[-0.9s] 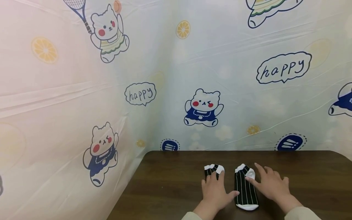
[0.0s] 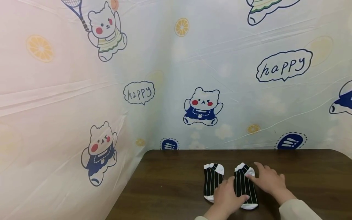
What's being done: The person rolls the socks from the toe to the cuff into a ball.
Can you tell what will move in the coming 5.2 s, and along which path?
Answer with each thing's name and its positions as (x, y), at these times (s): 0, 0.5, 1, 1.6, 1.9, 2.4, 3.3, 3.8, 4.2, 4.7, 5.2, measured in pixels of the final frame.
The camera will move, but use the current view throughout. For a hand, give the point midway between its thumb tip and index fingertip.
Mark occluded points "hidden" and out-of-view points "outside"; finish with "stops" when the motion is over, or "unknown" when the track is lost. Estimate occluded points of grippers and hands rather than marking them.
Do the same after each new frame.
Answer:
black striped sock with white trim: (245, 186) (245, 186) (245, 185) (245, 186) (245, 186) (245, 186) (245, 183) (241, 179) (235, 176) (226, 175) (220, 174)
left hand: (237, 187) (237, 190) (236, 194) (234, 199) (233, 200) (233, 203) (235, 201) (230, 195) (222, 193) (214, 192) (208, 190)
right hand: (246, 170) (245, 169) (246, 171) (247, 173) (248, 174) (249, 174) (250, 167) (247, 163) (240, 161) (231, 160) (225, 159)

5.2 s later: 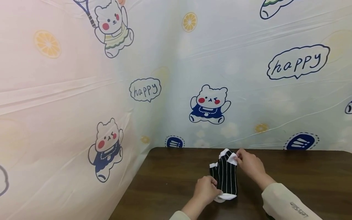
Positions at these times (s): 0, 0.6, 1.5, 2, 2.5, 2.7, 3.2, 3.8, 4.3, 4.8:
black striped sock with white trim: (227, 174) (220, 174) (220, 177) stops
left hand: (214, 190) (209, 189) (208, 191) (208, 192) (207, 192) (206, 191) (208, 192) (213, 200) stops
right hand: (232, 159) (224, 158) (222, 162) (221, 164) (222, 165) (223, 165) (224, 167) (227, 175) (228, 182) (227, 188)

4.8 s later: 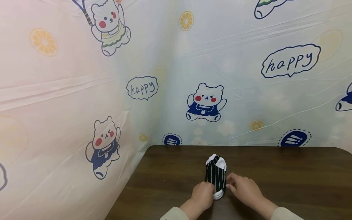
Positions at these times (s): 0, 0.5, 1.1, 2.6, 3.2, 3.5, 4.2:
black striped sock with white trim: (216, 175) (216, 176) (218, 177) (222, 179) stops
right hand: (222, 184) (219, 192) (219, 197) (221, 195) stops

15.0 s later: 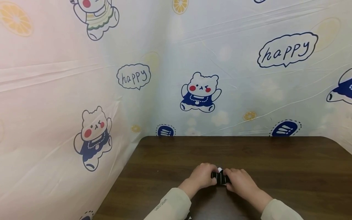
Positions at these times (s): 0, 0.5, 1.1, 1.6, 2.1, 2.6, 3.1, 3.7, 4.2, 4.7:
black striped sock with white trim: (221, 177) (220, 177) (221, 178) (222, 179) (222, 180) (222, 182) (222, 178) (228, 166) (226, 169) (224, 170)
black striped sock with white trim: (221, 178) (220, 177) (221, 178) (222, 179) (222, 180) (222, 182) (222, 178) (228, 166) (226, 169) (224, 170)
left hand: (211, 176) (214, 177) (212, 180) (212, 180) (211, 182) (213, 182) (213, 177) (214, 171) (215, 165) (214, 166)
right hand: (222, 181) (223, 180) (223, 180) (219, 180) (216, 183) (219, 186) (222, 183) (226, 171) (225, 173) (221, 173)

